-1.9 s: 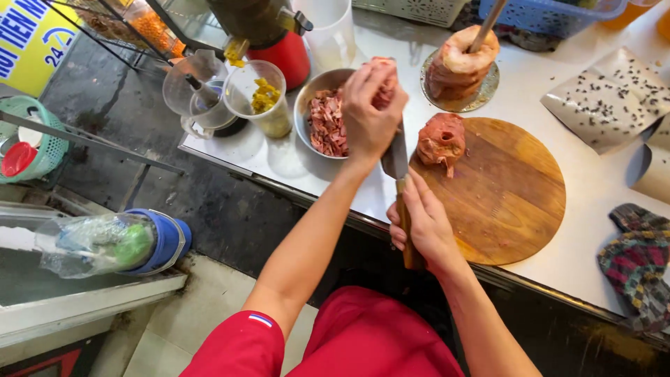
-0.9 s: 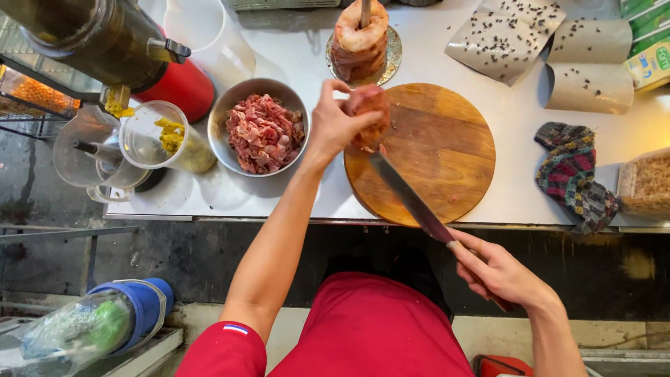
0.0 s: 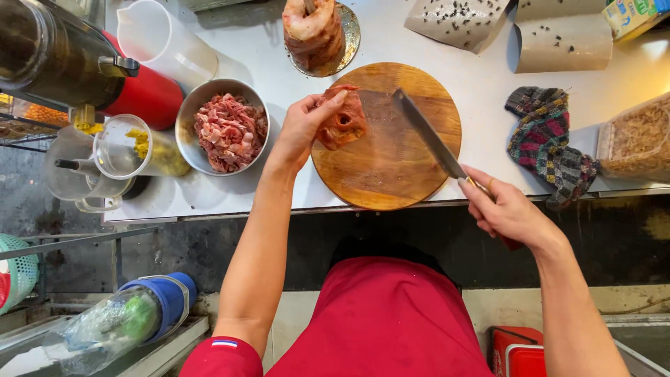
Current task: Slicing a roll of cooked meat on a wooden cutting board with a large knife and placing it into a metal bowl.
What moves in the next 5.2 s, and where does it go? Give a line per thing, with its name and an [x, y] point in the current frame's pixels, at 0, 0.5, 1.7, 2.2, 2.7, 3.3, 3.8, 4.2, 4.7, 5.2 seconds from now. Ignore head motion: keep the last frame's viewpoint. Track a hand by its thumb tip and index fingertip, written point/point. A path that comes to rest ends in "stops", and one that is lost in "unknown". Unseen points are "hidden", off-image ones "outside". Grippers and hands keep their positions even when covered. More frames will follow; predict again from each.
large knife with wooden handle: [448, 162] [441, 193] [428, 164] [387, 139] [388, 145] [382, 127] [390, 151] [386, 138] [385, 138] [390, 162]
chunk of reddish meat: [341, 117] [330, 117] [380, 137] [371, 130] [373, 126] [371, 123] [375, 127] [370, 126] [371, 126] [367, 121]
left hand: [335, 97]/[338, 100] [314, 90]/[327, 85] [376, 116]/[367, 107] [381, 116]/[369, 106] [376, 112]/[370, 106] [371, 111]/[366, 108] [369, 109]/[366, 109] stops
right hand: [458, 193]/[453, 173] [486, 217]/[468, 198] [429, 190]/[433, 160] [397, 187]/[402, 167] [401, 191]/[403, 172] [396, 169]/[397, 155] [404, 190]/[404, 173] [402, 189]/[403, 170] [400, 184]/[399, 164] [403, 202]/[401, 184]

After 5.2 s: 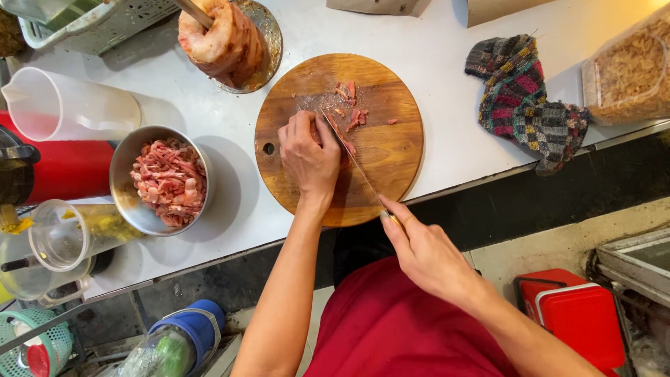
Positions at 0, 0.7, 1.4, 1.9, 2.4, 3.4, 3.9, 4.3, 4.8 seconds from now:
large knife with wooden handle: [360, 171] [363, 173] [350, 161] [333, 133] [348, 153] [349, 161] [338, 144] [334, 139] [333, 138]
right hand: [383, 215]/[380, 189] [392, 215]/[388, 191] [376, 209]/[374, 181] [363, 181]/[360, 160] [374, 201]/[370, 179] [377, 215]/[377, 188] [367, 194]/[366, 168] [364, 184]/[361, 161] [362, 185]/[359, 163]

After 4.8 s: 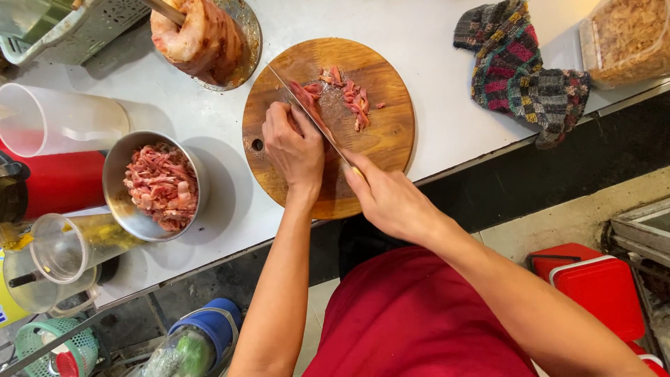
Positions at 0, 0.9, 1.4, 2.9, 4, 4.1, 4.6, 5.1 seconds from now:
large knife with wooden handle: [319, 127] [358, 163] [328, 146] [325, 135] [328, 146] [328, 149] [340, 159] [345, 157]
chunk of reddish meat: [304, 129] [320, 138] [301, 131] [301, 131] [300, 132] [300, 133] [302, 129] [303, 128]
right hand: [352, 173]/[349, 151] [391, 209]/[385, 185] [363, 200]/[362, 170] [356, 176]/[353, 156] [363, 198]/[363, 171] [363, 202]/[362, 174] [372, 208]/[366, 177] [374, 203]/[370, 175]

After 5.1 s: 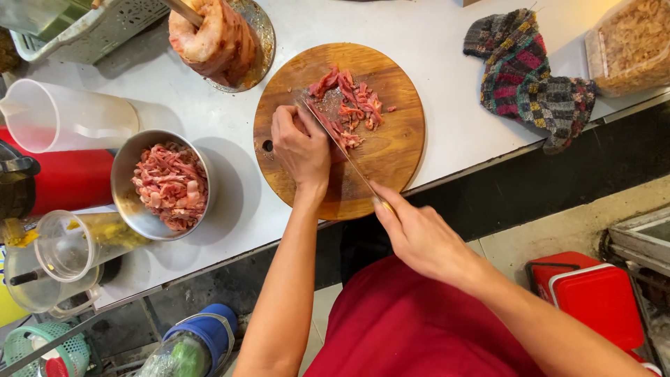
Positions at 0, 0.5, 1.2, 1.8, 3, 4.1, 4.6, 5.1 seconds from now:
large knife with wooden handle: [349, 159] [328, 133] [359, 170] [337, 159] [331, 142] [365, 157] [347, 163] [327, 135]
chunk of reddish meat: [307, 130] [305, 131] [319, 140] [304, 135] [304, 133] [324, 140] [308, 135] [303, 132]
right hand: [377, 205]/[373, 178] [360, 177]/[358, 159] [394, 218]/[388, 193] [370, 211]/[368, 182] [362, 189]/[358, 163] [386, 205]/[384, 179] [374, 216]/[372, 185] [355, 181]/[353, 158]

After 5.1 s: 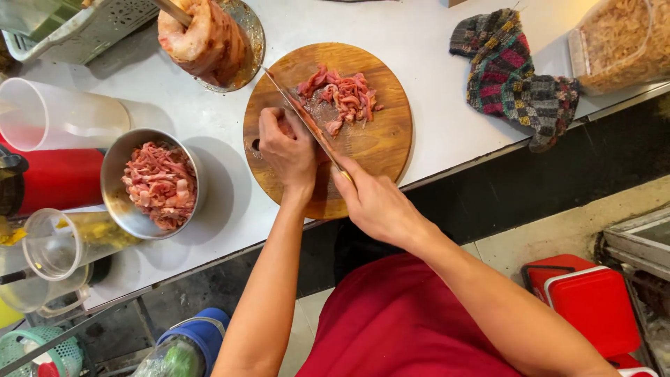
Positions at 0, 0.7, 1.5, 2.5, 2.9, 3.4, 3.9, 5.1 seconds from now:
large knife with wooden handle: [314, 132] [332, 153] [339, 162] [312, 137] [313, 134] [315, 138] [342, 173] [335, 170]
right hand: [343, 177]/[341, 155] [358, 197]/[356, 174] [368, 209]/[367, 186] [343, 183]/[341, 157] [342, 177]/[339, 153] [344, 181]/[342, 159] [371, 215]/[368, 190] [369, 225]/[365, 191]

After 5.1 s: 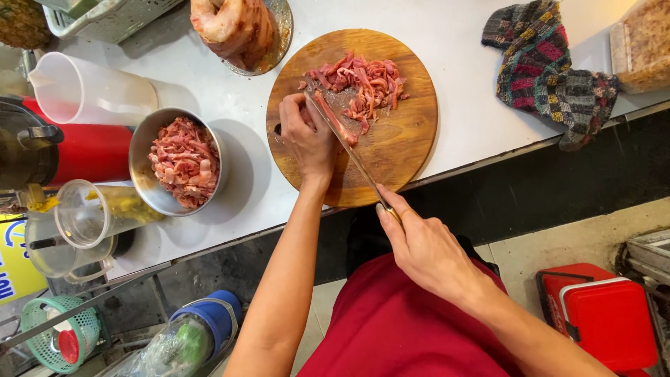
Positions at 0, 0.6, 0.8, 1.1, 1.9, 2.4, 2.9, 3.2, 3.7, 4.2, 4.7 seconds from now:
large knife with wooden handle: [352, 156] [329, 118] [356, 156] [335, 131] [351, 150] [378, 131] [352, 157] [334, 133] [353, 154] [347, 141] [345, 139]
chunk of reddish meat: [312, 121] [312, 119] [311, 119] [307, 117] [309, 121] [328, 127] [312, 126] stops
right hand: [382, 213]/[380, 180] [358, 163]/[358, 139] [383, 200]/[379, 174] [364, 178]/[362, 156] [380, 194]/[375, 169] [404, 178]/[404, 158] [384, 208]/[382, 177] [365, 177]/[361, 150] [383, 197]/[379, 172] [372, 182]/[371, 163] [370, 179]/[369, 160]

